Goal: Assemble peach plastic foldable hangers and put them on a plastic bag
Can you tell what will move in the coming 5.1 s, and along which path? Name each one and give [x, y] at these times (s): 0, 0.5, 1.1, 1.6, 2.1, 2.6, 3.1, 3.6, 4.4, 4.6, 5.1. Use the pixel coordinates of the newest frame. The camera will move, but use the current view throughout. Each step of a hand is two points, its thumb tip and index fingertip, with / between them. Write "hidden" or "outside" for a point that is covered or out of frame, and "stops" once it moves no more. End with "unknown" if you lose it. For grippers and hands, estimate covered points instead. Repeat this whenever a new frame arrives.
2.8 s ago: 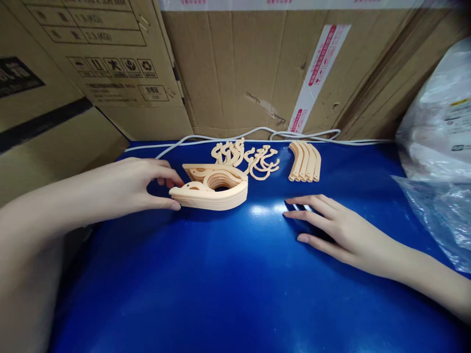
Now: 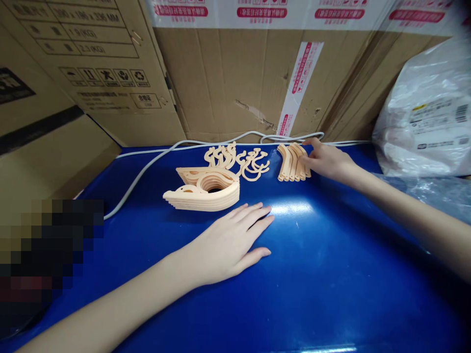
peach curved hanger inner arm: [305, 159] [290, 172] [275, 240] [274, 244] [284, 246] stops
peach curved hanger inner arm: hidden [290, 168] [273, 233] [272, 236] [280, 237] [280, 237] [280, 237] [280, 233] [281, 229] stops
peach plastic hanger hook: [254, 176] [254, 176] [254, 176] [254, 176] [254, 176] [252, 177] [261, 186] [269, 226] [268, 214] [288, 195] [290, 188]
left hand: [271, 253]/[274, 221] [271, 244]/[281, 207] [257, 240]/[254, 241] [263, 249]/[255, 243] [263, 246]/[255, 241] [263, 247]/[256, 244] [266, 236]/[263, 232] [267, 234]/[269, 225] [265, 222]/[268, 214] [254, 218]/[259, 204] [258, 251]/[247, 247]
right hand: [294, 157]/[302, 147] [302, 187]/[291, 172] [286, 246]/[293, 239] [284, 248]/[293, 241] [267, 191]/[266, 190] [253, 178]/[255, 181] [269, 204]/[270, 206] [274, 239]/[271, 242] [282, 218]/[281, 221] [284, 211]/[290, 217] [282, 206]/[280, 211]

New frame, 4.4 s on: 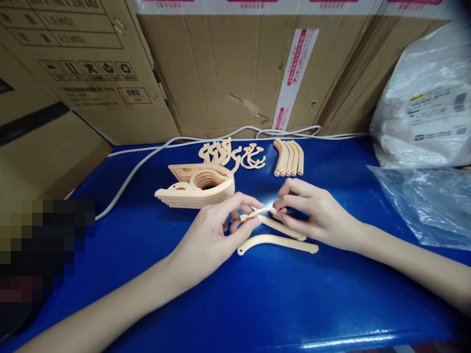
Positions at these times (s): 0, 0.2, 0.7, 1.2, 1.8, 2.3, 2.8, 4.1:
peach curved hanger inner arm: [278, 241] [278, 241] [278, 240] [271, 234] [208, 228] [219, 229] [230, 223] [237, 223]
peach curved hanger inner arm: [276, 225] [276, 225] [276, 225] [276, 225] [276, 225] [281, 232] stops
peach plastic hanger hook: [263, 210] [283, 190] [285, 183] [284, 187] [283, 188] [285, 191] [288, 187] [283, 198]
left hand: [259, 218]/[262, 210] [248, 215]/[253, 200] [253, 247]/[243, 244] [260, 223]/[257, 217] [248, 230]/[240, 224] [257, 235]/[243, 238] [259, 226]/[257, 221] [267, 237]/[259, 226]
right hand: [278, 214]/[276, 217] [279, 206]/[285, 213] [277, 202]/[275, 206] [276, 206]/[275, 208] [275, 206]/[272, 209] [276, 209]/[280, 206] [281, 201]/[278, 182] [280, 214]/[266, 179]

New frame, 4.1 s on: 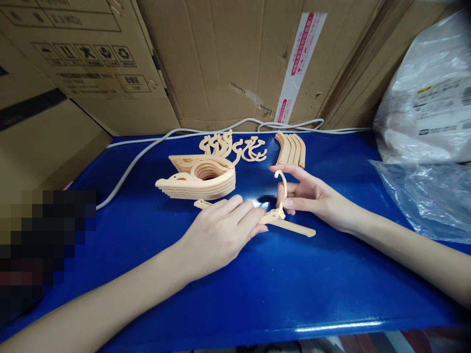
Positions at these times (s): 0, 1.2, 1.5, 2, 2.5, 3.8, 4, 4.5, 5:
peach curved hanger inner arm: [237, 214] [232, 213] [232, 213] [230, 213] [222, 214] [250, 221] [249, 229] [248, 234] [244, 241]
peach curved hanger inner arm: [282, 224] [282, 224] [282, 224] [282, 224] [282, 224] [298, 211] [297, 220] stops
peach plastic hanger hook: [284, 188] [292, 186] [294, 187] [292, 188] [290, 193] [265, 188] [270, 184] [272, 187] [273, 193]
left hand: [268, 227]/[259, 216] [267, 226]/[252, 215] [266, 224]/[250, 214] [267, 226]/[252, 213] [262, 225]/[260, 219] [266, 216]/[268, 215] [269, 212]/[273, 210] [266, 211]/[275, 210] [271, 215]/[277, 219]
right hand: [281, 204]/[267, 171] [283, 202]/[273, 169] [285, 201]/[275, 171] [280, 203]/[272, 171] [278, 212]/[270, 175] [284, 217]/[292, 223] [283, 226]/[281, 225] [279, 230]/[276, 223] [280, 225]/[287, 224]

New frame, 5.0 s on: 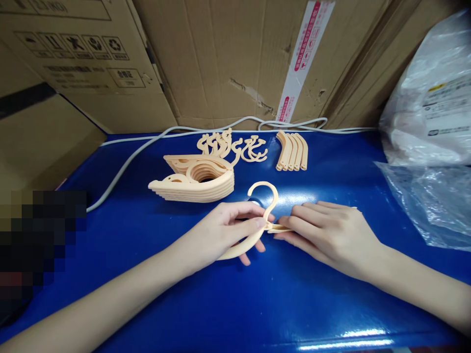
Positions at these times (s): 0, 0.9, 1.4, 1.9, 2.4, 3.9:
peach curved hanger inner arm: [241, 248] [242, 248] [232, 246] [228, 244] [253, 243] [277, 224]
peach curved hanger inner arm: [298, 227] [305, 231] [297, 232] [281, 202] [282, 189] [280, 187]
peach plastic hanger hook: [273, 197] [275, 198] [280, 205] [275, 197] [277, 194] [279, 198]
left hand: [271, 222]/[278, 225] [271, 225]/[275, 230] [273, 234]/[274, 241] [270, 240]/[270, 235] [271, 250]/[274, 237] [255, 226]/[264, 225]
right hand: [280, 232]/[288, 230] [281, 240]/[281, 237] [281, 243]/[295, 230] [286, 232]/[282, 208] [289, 215]/[288, 214] [295, 198]/[288, 197]

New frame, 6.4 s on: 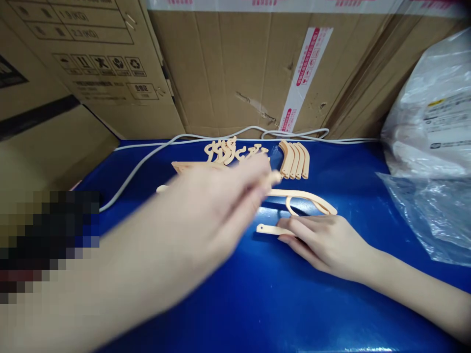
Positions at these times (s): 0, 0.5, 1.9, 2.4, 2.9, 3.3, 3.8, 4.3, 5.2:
peach curved hanger inner arm: [302, 194] [299, 189] [295, 196] [291, 200] [294, 197] [294, 197] [293, 197] [293, 195] [284, 193]
peach plastic hanger hook: [291, 208] [290, 203] [286, 208] [283, 211] [285, 209] [285, 210] [285, 210] [285, 210] [279, 205]
peach slotted hanger outer arm: [239, 186] [238, 227] [237, 238] [238, 241] stops
left hand: [267, 179]/[254, 198] [256, 225]/[248, 241] [244, 230]/[238, 239] [255, 237]/[240, 241] [253, 238]/[238, 245] stops
right hand: [285, 236]/[279, 231] [282, 236]/[277, 229] [279, 240]/[277, 234] [280, 243]/[276, 239] [278, 245]/[275, 237] [276, 245]/[273, 236] [276, 245]/[273, 237] [276, 244]/[272, 236] [280, 237]/[274, 222]

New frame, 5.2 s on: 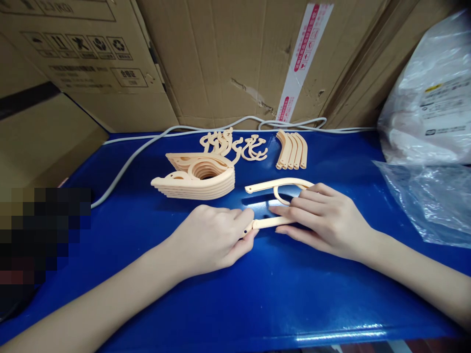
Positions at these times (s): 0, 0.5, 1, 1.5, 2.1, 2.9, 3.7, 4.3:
peach curved hanger inner arm: [281, 221] [281, 220] [294, 230] [292, 239] [285, 241] [283, 240] stops
peach curved hanger inner arm: [283, 181] [278, 191] [284, 184] [287, 182] [288, 180] [288, 181] [290, 181] [285, 183]
peach plastic hanger hook: [278, 194] [278, 204] [280, 195] [281, 190] [282, 186] [280, 187] [280, 184] [276, 189]
peach slotted hanger outer arm: [234, 231] [233, 231] [234, 228] [245, 220] [257, 217] [261, 218] [271, 223] [277, 231]
left hand: [252, 226]/[238, 236] [248, 225]/[235, 236] [242, 238]/[244, 244] [244, 228]/[258, 233] [243, 224]/[260, 236] [262, 247]/[267, 236] [259, 245]/[270, 246] [260, 244]/[278, 240]
right hand: [280, 226]/[274, 211] [296, 199]/[289, 198] [299, 196]/[288, 193] [300, 197]/[284, 190] [296, 198]/[282, 189] [293, 200]/[281, 189] [291, 199]/[280, 186] [291, 201]/[277, 191]

